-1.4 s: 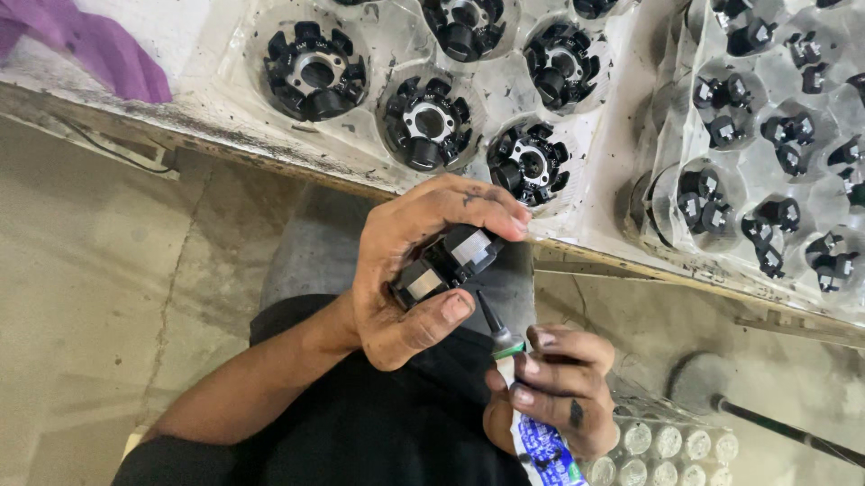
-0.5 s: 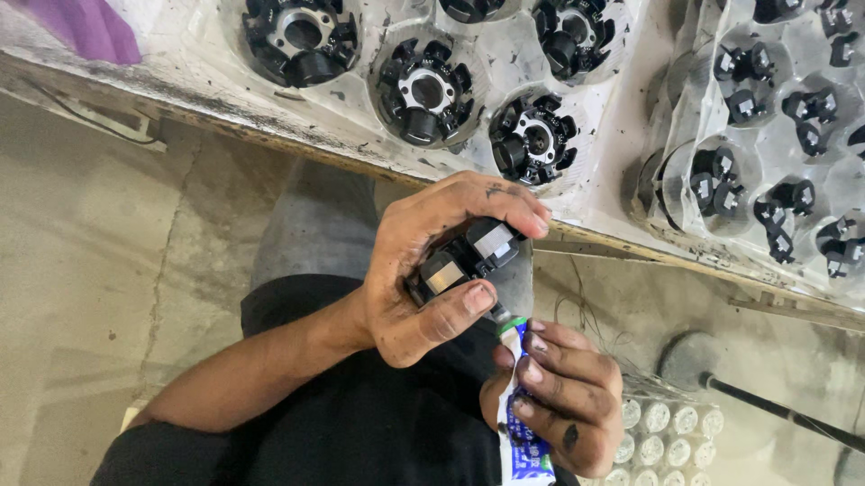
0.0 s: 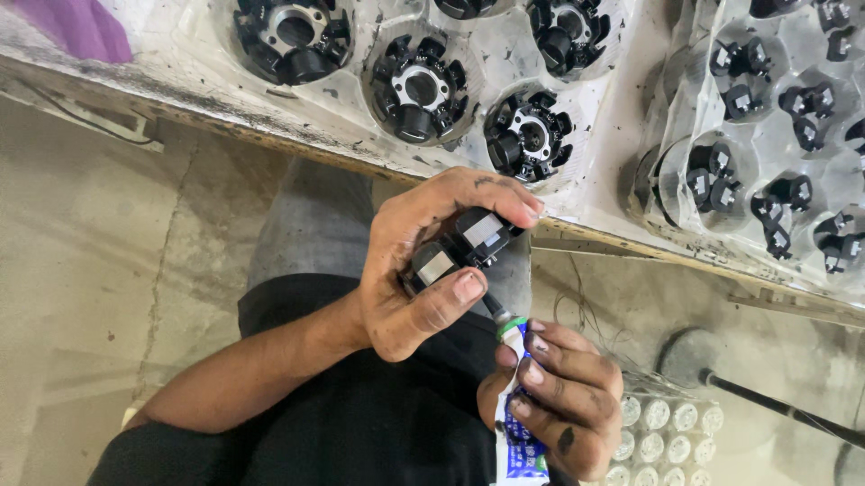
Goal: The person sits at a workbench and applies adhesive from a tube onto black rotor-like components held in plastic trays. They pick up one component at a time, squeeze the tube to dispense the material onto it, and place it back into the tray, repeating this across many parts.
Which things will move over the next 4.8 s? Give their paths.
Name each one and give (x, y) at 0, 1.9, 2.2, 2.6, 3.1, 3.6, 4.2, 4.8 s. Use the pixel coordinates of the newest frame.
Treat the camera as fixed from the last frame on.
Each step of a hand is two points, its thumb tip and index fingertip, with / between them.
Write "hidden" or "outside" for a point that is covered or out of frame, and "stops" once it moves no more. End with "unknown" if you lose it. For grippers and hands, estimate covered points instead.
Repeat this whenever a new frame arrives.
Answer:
blue and white adhesive tube: (519, 409) (584, 305) (594, 308) (581, 330) (530, 367) (517, 374) (512, 374) (565, 376)
black rotor with metal hub: hidden outside outside (499, 69) (454, 204) (459, 220) (459, 220) (435, 216)
left hand: (471, 285)/(511, 218) outside unknown
right hand: (491, 346)/(527, 397) (602, 292)/(591, 292) (595, 276)/(616, 303) (568, 277)/(612, 314) (514, 329)/(561, 356) (492, 345)/(539, 370) (491, 378)/(530, 372) (548, 329)/(579, 332)

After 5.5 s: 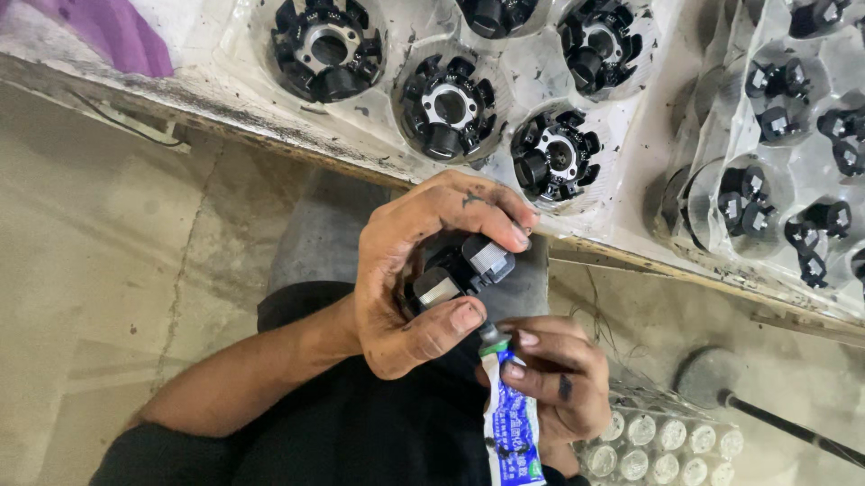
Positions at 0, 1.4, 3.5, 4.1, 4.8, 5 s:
blue and white adhesive tube: (510, 416) (526, 417) (541, 375) (572, 385) (550, 405) (543, 407)
black rotor with metal hub: hidden hidden hidden (663, 38) (479, 236) (473, 262)
right hand: (469, 363)/(511, 362) (503, 375)/(546, 409) (524, 346)/(545, 375) (559, 354)/(583, 375) (538, 369)/(578, 393) (544, 373)/(566, 393)

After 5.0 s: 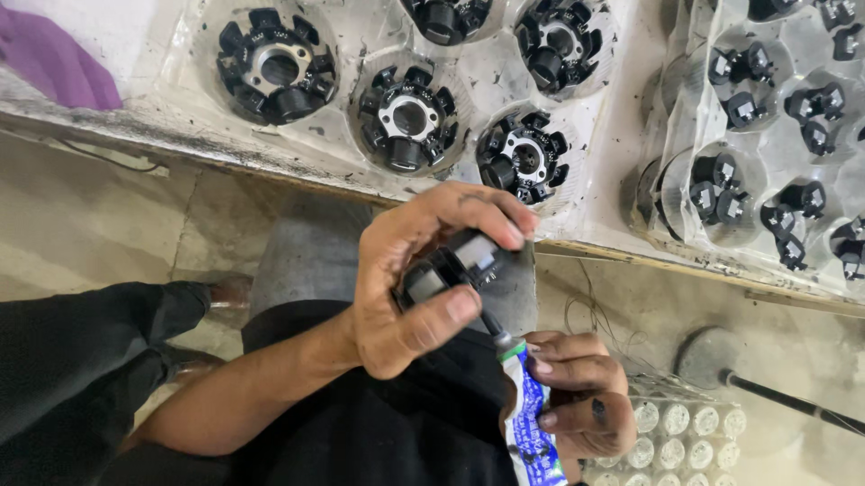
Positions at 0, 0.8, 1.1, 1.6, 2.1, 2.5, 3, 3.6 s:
black rotor with metal hub: (450, 270) (453, 277) (457, 283) (460, 284) (454, 275) (434, 258) (435, 270) (435, 273)
left hand: (468, 300)/(499, 240) (471, 306)/(501, 254) (478, 311)/(502, 259) (479, 311)/(505, 260) (465, 289)/(494, 242) (377, 220)/(438, 202) (387, 225)/(446, 229) (391, 222)/(449, 235)
right hand: (526, 382)/(550, 399) (483, 347)/(502, 322) (476, 344)/(500, 329) (473, 352)/(504, 336) (461, 353)/(498, 342) (493, 391)/(525, 347) (472, 365)/(507, 337) (477, 374)/(502, 343)

